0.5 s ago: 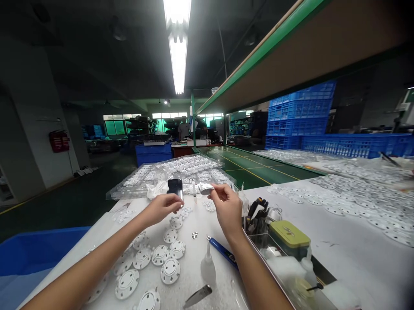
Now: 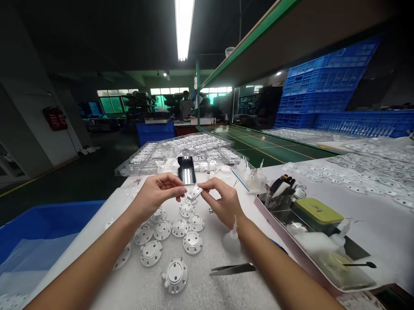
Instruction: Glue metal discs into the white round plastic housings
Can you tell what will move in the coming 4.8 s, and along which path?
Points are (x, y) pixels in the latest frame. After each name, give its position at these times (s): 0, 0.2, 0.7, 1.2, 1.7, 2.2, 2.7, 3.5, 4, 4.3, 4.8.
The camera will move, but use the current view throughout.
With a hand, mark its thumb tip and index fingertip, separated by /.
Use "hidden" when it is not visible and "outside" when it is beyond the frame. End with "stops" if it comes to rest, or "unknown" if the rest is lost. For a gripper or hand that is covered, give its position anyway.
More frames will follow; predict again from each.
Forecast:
white round plastic housing: (195, 193) (195, 190) (197, 190) (199, 190) (183, 188) (176, 179) (194, 195) (198, 200) (194, 196) (192, 195) (200, 205)
translucent glue squeeze bottle: (232, 241) (232, 241) (232, 241) (232, 241) (232, 241) (227, 223) (245, 184) (240, 191) (249, 180) (222, 188) (220, 201)
left hand: (188, 190)/(185, 188) (186, 183)/(188, 182) (187, 184)/(187, 182) (194, 192)/(191, 194) (184, 193)/(179, 194) (179, 183)/(170, 181) (195, 195)/(186, 191) (200, 202)/(191, 197) (195, 197)/(187, 191) (195, 197)/(185, 192) (204, 206)/(193, 201)
right hand: (204, 189)/(199, 189) (204, 191)/(205, 192) (206, 194)/(211, 195) (207, 192)/(212, 193) (209, 227)/(206, 207) (223, 240)/(221, 232) (233, 178)/(238, 173) (234, 184)/(239, 181) (247, 171)/(249, 169) (218, 190)/(229, 185) (369, 258)/outside

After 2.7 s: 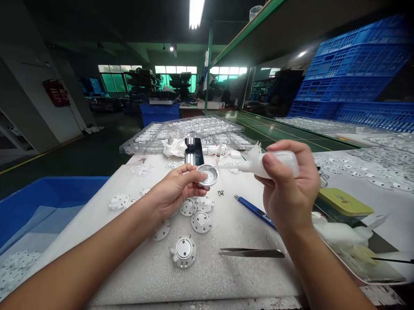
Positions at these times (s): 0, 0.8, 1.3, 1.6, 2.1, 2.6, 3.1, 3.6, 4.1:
white round plastic housing: (207, 175) (212, 181) (208, 175) (205, 175) (214, 186) (221, 199) (225, 204) (227, 210) (228, 215)
translucent glue squeeze bottle: (274, 164) (269, 172) (280, 161) (235, 172) (234, 184) stops
thin metal applicator rod with black end: (393, 260) (393, 260) (393, 260) (393, 260) (393, 260) outside (271, 210) (267, 211) (286, 213)
left hand: (209, 175)/(198, 171) (214, 182)/(204, 177) (210, 177)/(200, 171) (209, 178)/(198, 171) (220, 187)/(207, 181) (225, 197)/(209, 191) (229, 203)/(215, 195) (232, 210)/(217, 200) (233, 217)/(217, 204)
right hand: (263, 156)/(269, 151) (262, 163)/(271, 159) (279, 149)/(281, 148) (230, 173)/(243, 169) outside outside (299, 225)/(289, 216) (290, 220)/(281, 211) (316, 224)/(305, 213)

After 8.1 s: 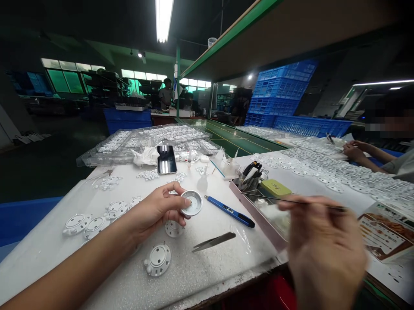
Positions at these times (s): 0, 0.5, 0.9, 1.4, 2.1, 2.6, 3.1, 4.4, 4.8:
white round plastic housing: (191, 203) (193, 208) (193, 207) (189, 195) (197, 198) (206, 182) (187, 201) stops
thin metal applicator rod with black end: (304, 203) (327, 220) (287, 213) stops
left hand: (194, 202)/(181, 196) (197, 207)/(184, 200) (197, 205)/(184, 199) (191, 200)/(185, 196) (211, 171)/(208, 170) (201, 164)/(199, 165) (178, 185)/(176, 182) (184, 194)/(189, 194) (186, 191)/(192, 192)
right hand: (302, 203)/(299, 201) (338, 216)/(332, 220) (291, 214)/(296, 207) (199, 197)/(194, 195) (208, 200)/(205, 198) (215, 189)/(214, 185) (196, 203)/(192, 198) (195, 201)/(194, 201) (195, 199)/(194, 199)

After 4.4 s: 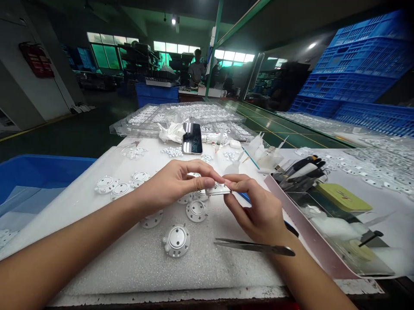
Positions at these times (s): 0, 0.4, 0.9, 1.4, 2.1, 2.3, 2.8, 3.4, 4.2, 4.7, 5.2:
white round plastic housing: (218, 189) (219, 187) (222, 184) (212, 191) (211, 192) (210, 198) (205, 192) (206, 184) stops
translucent glue squeeze bottle: (231, 170) (231, 170) (231, 170) (231, 170) (231, 170) (231, 170) (231, 173) (275, 164) (276, 190) (273, 191) (259, 169)
left hand: (218, 181)/(224, 182) (220, 178)/(225, 180) (223, 194)/(233, 176) (210, 199)/(222, 190) (214, 196)/(210, 187) (216, 202)/(212, 192) (218, 193)/(210, 184) (213, 185)/(211, 177) (215, 190)/(214, 183) (216, 189)/(215, 183) (213, 187)/(211, 180)
right hand: (228, 192)/(228, 191) (227, 190)/(228, 189) (230, 190)/(235, 190) (225, 195)/(227, 195) (399, 277)/outside (323, 255)/(328, 245) (230, 174)/(238, 172) (273, 165)/(281, 155) (273, 181)/(288, 181) (271, 181)/(285, 182) unknown

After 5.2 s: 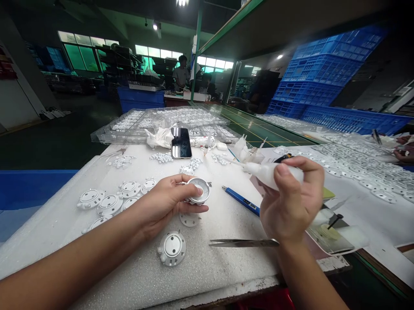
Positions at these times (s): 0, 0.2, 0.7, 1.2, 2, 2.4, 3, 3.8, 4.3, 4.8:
white round plastic housing: (198, 190) (195, 186) (196, 190) (197, 193) (204, 204) (207, 207) (204, 206) (205, 207) (206, 209) (206, 211)
translucent glue squeeze bottle: (245, 169) (241, 164) (229, 206) stops
thin metal applicator rod with black end: (334, 220) (334, 220) (334, 220) (370, 232) (250, 215) (252, 216) (339, 227) (398, 232) (401, 239) (401, 248)
left hand: (205, 190)/(203, 183) (204, 187)/(200, 181) (205, 190)/(201, 183) (207, 194)/(203, 188) (214, 205)/(212, 198) (215, 210)/(214, 200) (213, 206)/(210, 199) (215, 208)/(211, 199) (214, 210)/(210, 201) (215, 213)/(211, 203)

